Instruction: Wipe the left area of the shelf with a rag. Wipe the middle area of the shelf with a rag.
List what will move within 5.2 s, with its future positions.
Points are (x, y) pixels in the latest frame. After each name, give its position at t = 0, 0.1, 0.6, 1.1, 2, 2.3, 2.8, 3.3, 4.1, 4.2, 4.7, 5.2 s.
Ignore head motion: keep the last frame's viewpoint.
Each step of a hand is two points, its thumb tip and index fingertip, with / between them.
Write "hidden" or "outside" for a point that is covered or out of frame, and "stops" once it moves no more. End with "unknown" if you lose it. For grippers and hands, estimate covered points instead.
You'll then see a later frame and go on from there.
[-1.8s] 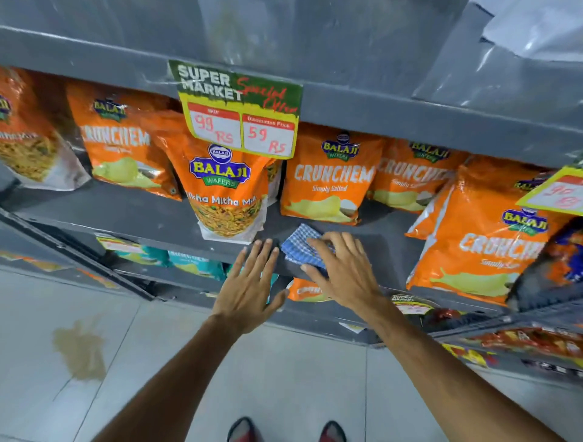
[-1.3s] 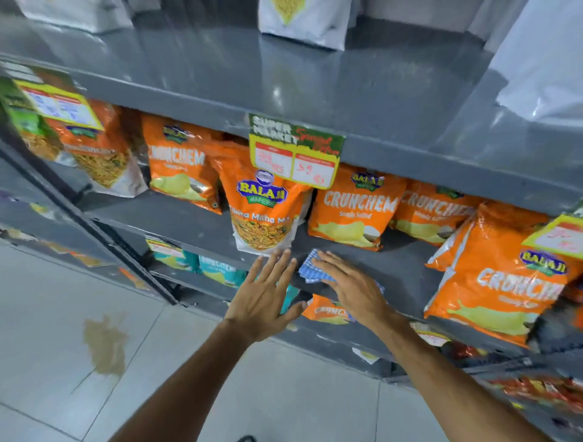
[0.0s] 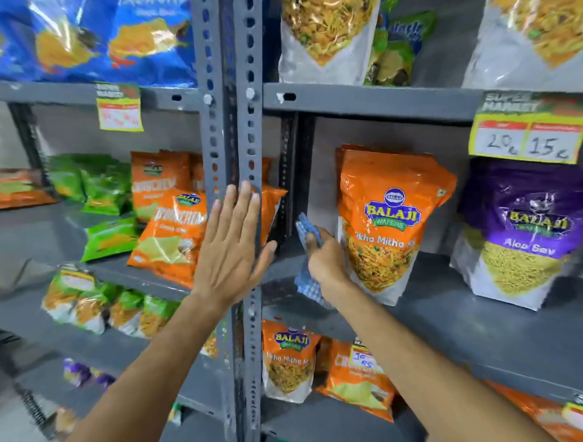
blue checkered rag: (310, 260) (309, 251) (308, 257) (312, 266) (303, 260) (305, 300) (326, 307) (320, 315) (451, 355) (464, 326) (425, 275) (447, 309)
left hand: (269, 236)/(249, 192) (270, 233)/(252, 192) (265, 234)/(251, 197) (266, 234)/(252, 196) (264, 234)/(252, 198) (264, 235)/(252, 198) (265, 233)/(251, 196) (268, 247)/(265, 214) (354, 317)/(315, 279) stops
right hand: (310, 232)/(309, 227) (312, 225)/(314, 223) (296, 241)/(300, 239) (302, 245)/(293, 240) (291, 241)/(296, 241) (274, 271)/(258, 271) (304, 277)/(287, 264) (297, 295)/(283, 281) (432, 322)/(414, 305) (448, 288)/(434, 276) (400, 242)/(395, 243) (423, 291)/(408, 275)

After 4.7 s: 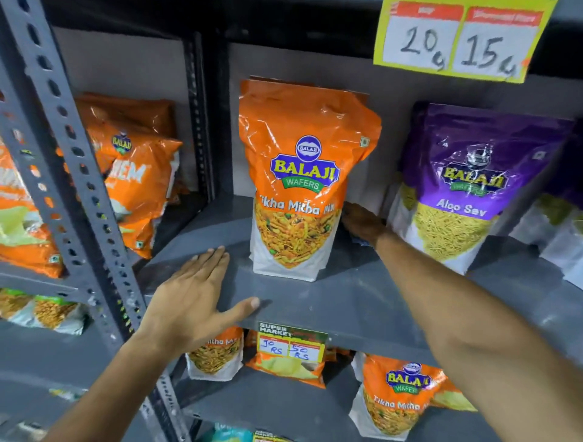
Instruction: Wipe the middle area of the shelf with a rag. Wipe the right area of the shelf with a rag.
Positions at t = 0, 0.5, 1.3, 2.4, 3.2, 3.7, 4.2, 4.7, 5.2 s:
blue checkered rag: (360, 241) (375, 280) (414, 317) (423, 358) (550, 289) (486, 261) (546, 336) (531, 324) outside
left hand: (255, 299)/(225, 248) (256, 302)/(226, 252) (255, 302)/(224, 253) (370, 372)/(342, 292) (485, 369)/(416, 277) (481, 367)/(418, 278) (495, 372)/(420, 280) (490, 371)/(419, 280) (489, 369)/(420, 280)
right hand: (334, 205)/(330, 207) (351, 260)/(335, 243) (387, 294)/(363, 283) (401, 334)/(382, 306) (549, 256)/(534, 244) (485, 246)/(467, 239) (528, 312)/(498, 297) (519, 299)/(491, 281) outside/(556, 315)

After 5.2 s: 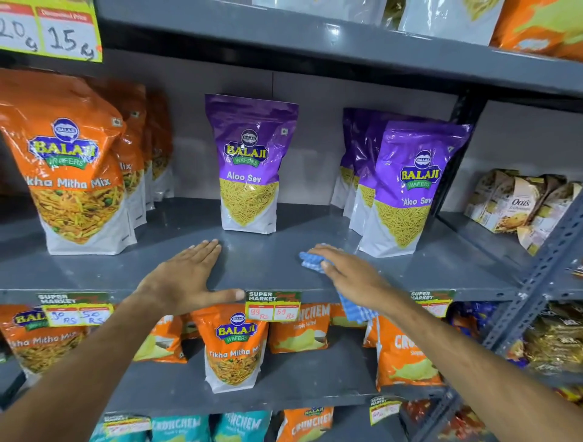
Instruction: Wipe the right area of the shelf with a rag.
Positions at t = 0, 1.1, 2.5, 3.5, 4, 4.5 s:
blue checkered rag: (339, 287) (418, 310) (442, 264) (480, 290) (420, 304) (366, 330)
left hand: (240, 293)/(220, 241) (383, 295)/(336, 243) (385, 290)/(339, 243) (389, 290)/(341, 243) (388, 304)/(342, 254) (340, 408)/(304, 347)
right hand: (324, 262)/(311, 250) (402, 279)/(386, 265) (437, 248)/(420, 241) (474, 266)/(459, 248) (409, 285)/(394, 263) (369, 346)/(339, 329)

